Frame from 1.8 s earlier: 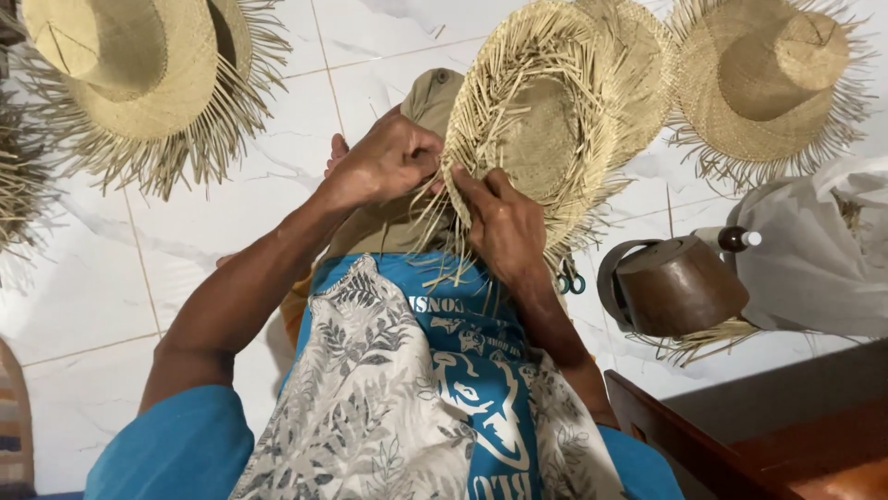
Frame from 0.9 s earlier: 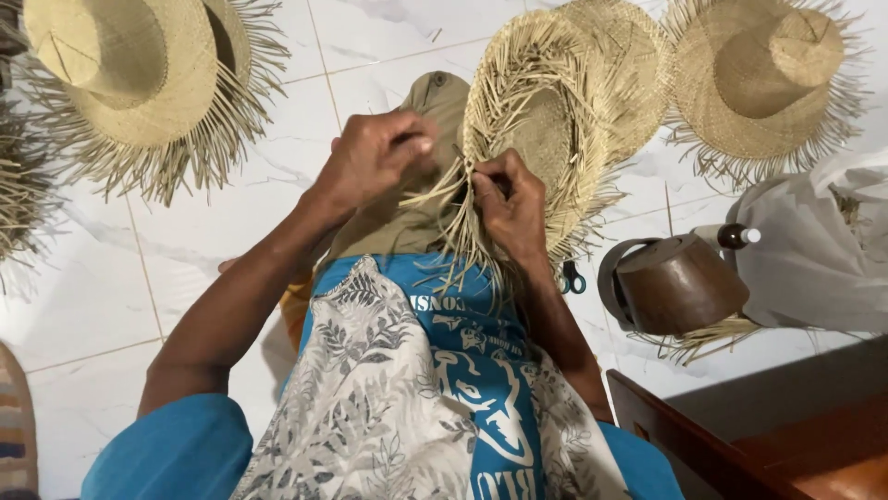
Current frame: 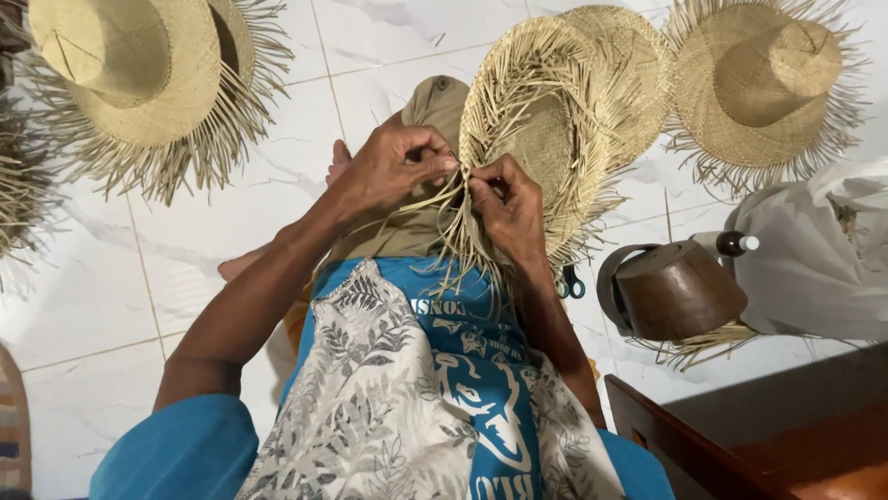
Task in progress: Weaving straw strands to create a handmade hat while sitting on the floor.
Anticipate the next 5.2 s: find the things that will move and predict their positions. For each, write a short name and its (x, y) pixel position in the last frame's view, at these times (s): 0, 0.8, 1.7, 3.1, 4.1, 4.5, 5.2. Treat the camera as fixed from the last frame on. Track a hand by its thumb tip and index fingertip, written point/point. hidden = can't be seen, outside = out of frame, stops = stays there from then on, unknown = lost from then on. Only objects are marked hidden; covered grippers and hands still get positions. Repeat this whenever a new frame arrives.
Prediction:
left hand: (449, 170)/(445, 170) (448, 152)/(440, 156) (434, 148)/(433, 173) (454, 161)/(463, 163) (450, 160)/(448, 163) (449, 160)/(446, 152) (445, 164)/(459, 129)
right hand: (472, 181)/(473, 174) (466, 174)/(460, 158) (473, 203)/(457, 177) (470, 182)/(472, 175) (465, 183)/(466, 173) (465, 180)/(464, 173) (469, 182)/(471, 175)

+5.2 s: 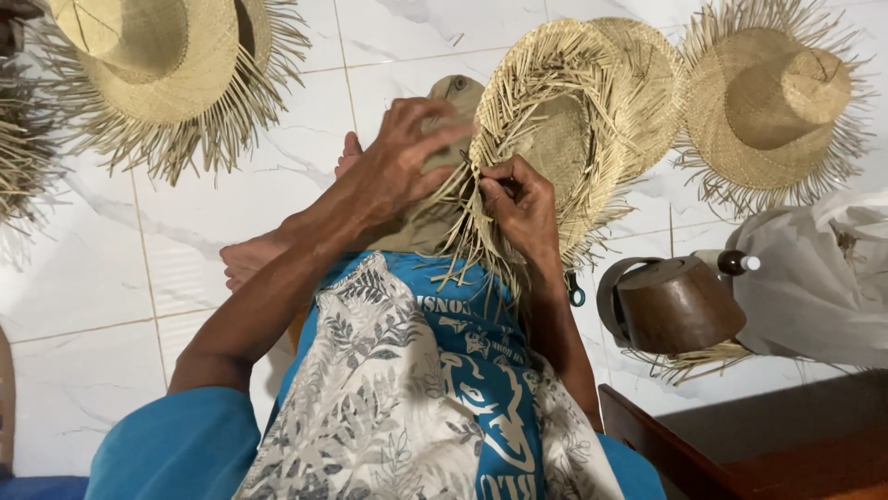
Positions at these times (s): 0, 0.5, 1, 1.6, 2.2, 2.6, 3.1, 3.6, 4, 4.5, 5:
left hand: (458, 168)/(473, 134) (451, 168)/(452, 163) (455, 177)/(452, 175) (461, 167)/(456, 162) (449, 154)/(440, 168) (450, 167)/(443, 180) (455, 169)/(452, 173) (450, 166)/(453, 190) (456, 174)/(467, 169) (459, 168)/(460, 159) (449, 165)/(458, 143)
right hand: (480, 186)/(483, 180) (485, 178)/(485, 169) (474, 188)/(473, 179) (468, 187)/(469, 179) (510, 202)/(505, 177) (478, 204)/(467, 189) (481, 203)/(465, 187) (478, 190)/(478, 186) stops

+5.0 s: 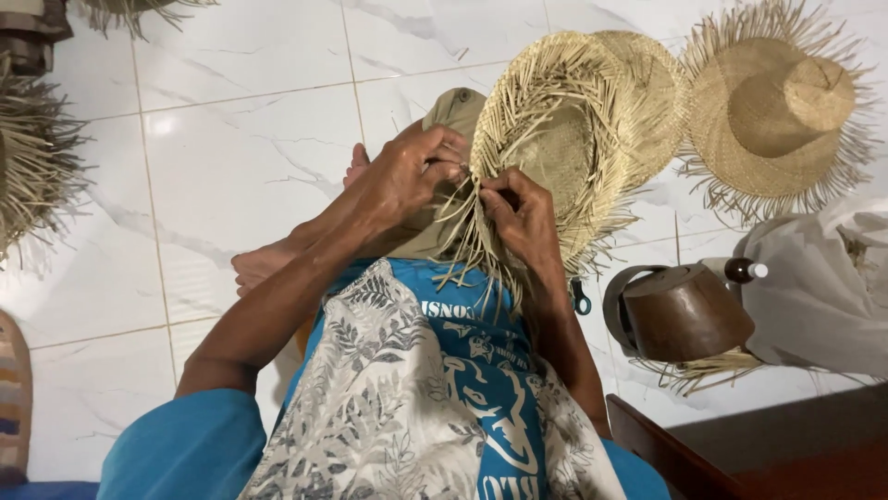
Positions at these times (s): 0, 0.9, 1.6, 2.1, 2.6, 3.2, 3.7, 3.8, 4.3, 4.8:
left hand: (454, 168)/(463, 147) (459, 185)/(447, 184) (460, 168)/(450, 182) (462, 178)/(446, 190) (446, 180)/(460, 192) (466, 197)/(461, 193) (452, 186)/(448, 188) (455, 179)/(453, 180) (457, 175)/(461, 177) (453, 183)/(451, 181)
right hand: (483, 190)/(483, 185) (476, 202)/(466, 186) (488, 217)/(474, 197) (486, 206)/(473, 192) (485, 202)/(469, 194) (478, 195)/(486, 201) (483, 188)/(483, 182) (483, 189)/(484, 183) (485, 187)/(487, 183) (479, 193)/(481, 186)

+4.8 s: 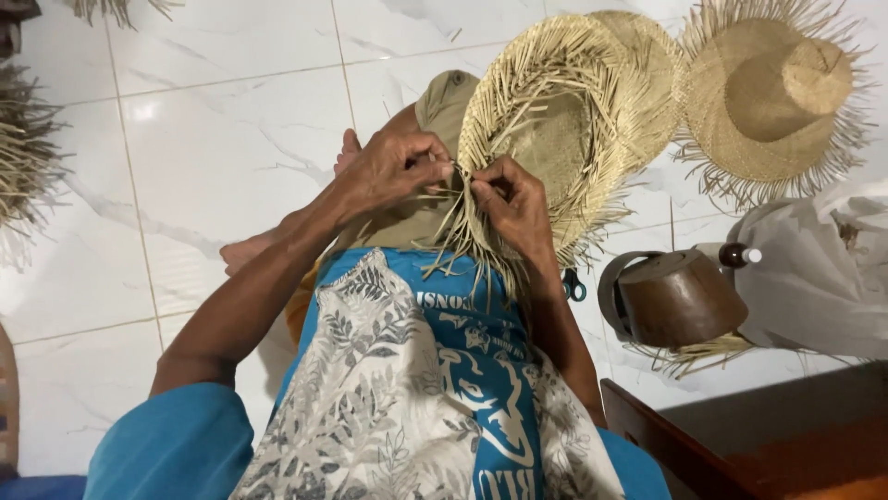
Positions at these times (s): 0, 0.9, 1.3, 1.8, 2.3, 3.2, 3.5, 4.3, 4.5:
left hand: (448, 173)/(446, 170) (441, 175)/(449, 159) (458, 180)/(449, 171) (436, 164)/(430, 168) (448, 155)/(438, 169) (432, 174)/(432, 189) (431, 176)/(437, 196) (451, 164)/(457, 158) (452, 169)/(451, 163)
right hand: (475, 182)/(476, 176) (469, 186)/(473, 178) (461, 190)/(467, 187) (519, 227)/(499, 193) (476, 208)/(463, 188) (479, 198)/(453, 181) (489, 201)/(466, 193) (484, 176)/(484, 169) (483, 176)/(483, 171)

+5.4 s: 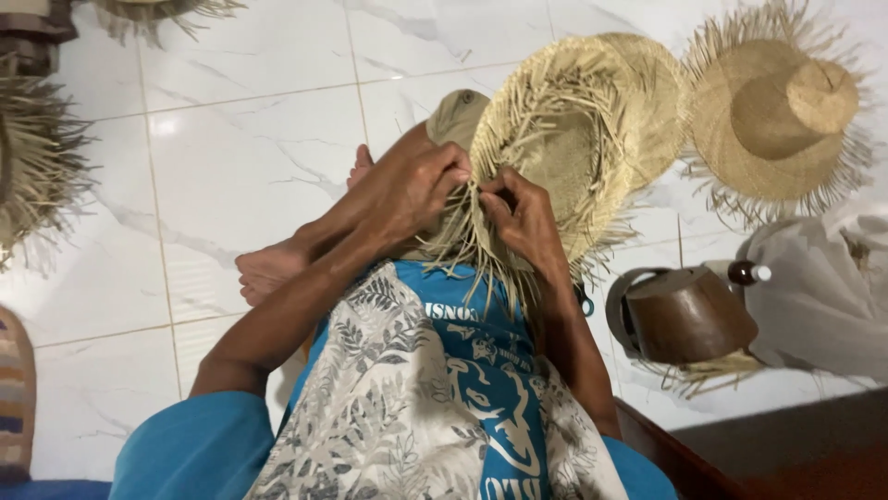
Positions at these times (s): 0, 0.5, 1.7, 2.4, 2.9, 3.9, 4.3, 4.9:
unfinished woven straw hat: (552, 156) (546, 155) (547, 149) (540, 154) (547, 158) (560, 165) (578, 175) (582, 167)
left hand: (465, 180)/(468, 172) (465, 176)/(457, 185) (446, 178)/(452, 185) (441, 186)/(444, 198) (448, 178)/(445, 199) (466, 164)/(465, 189) (473, 168)/(463, 182) (474, 164)/(460, 185)
right hand: (482, 195)/(480, 190) (479, 192)/(477, 187) (485, 216)/(463, 190) (480, 208)/(463, 192) (492, 208)/(467, 196) (483, 185)/(482, 176) (495, 199)/(490, 180) (507, 194)/(508, 187)

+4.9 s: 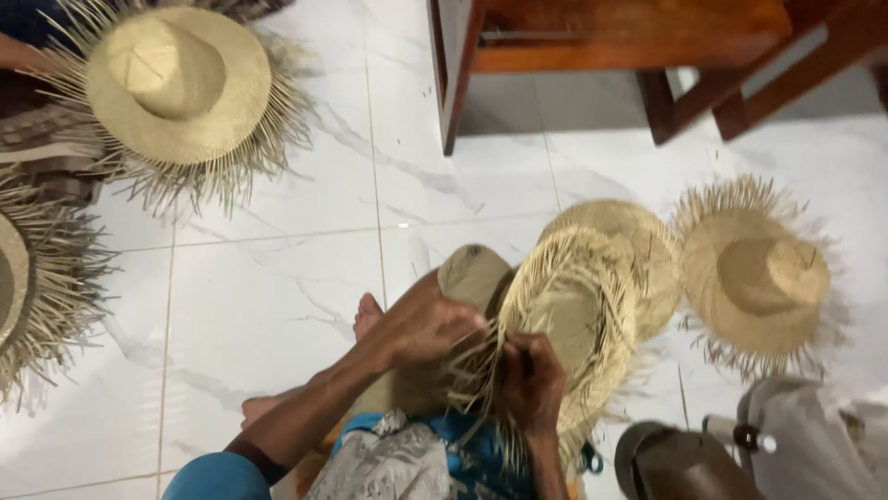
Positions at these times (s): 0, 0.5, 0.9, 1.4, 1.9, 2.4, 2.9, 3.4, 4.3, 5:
left hand: (478, 322)/(466, 336) (480, 327)/(486, 326) (490, 332)/(487, 330) (492, 334)/(481, 317) (476, 318)/(466, 323) (477, 320)/(463, 338) (469, 326)/(464, 338) (482, 329)/(478, 337) (469, 333)/(471, 348) (487, 327)/(494, 328)
right hand: (505, 347)/(506, 341) (497, 347)/(495, 336) (500, 351)/(503, 343) (498, 347)/(496, 334) (550, 392)/(535, 359) (499, 368)/(487, 337) (500, 370)/(483, 339) (504, 362)/(492, 342) (500, 353)/(491, 342) (499, 343)/(502, 334)

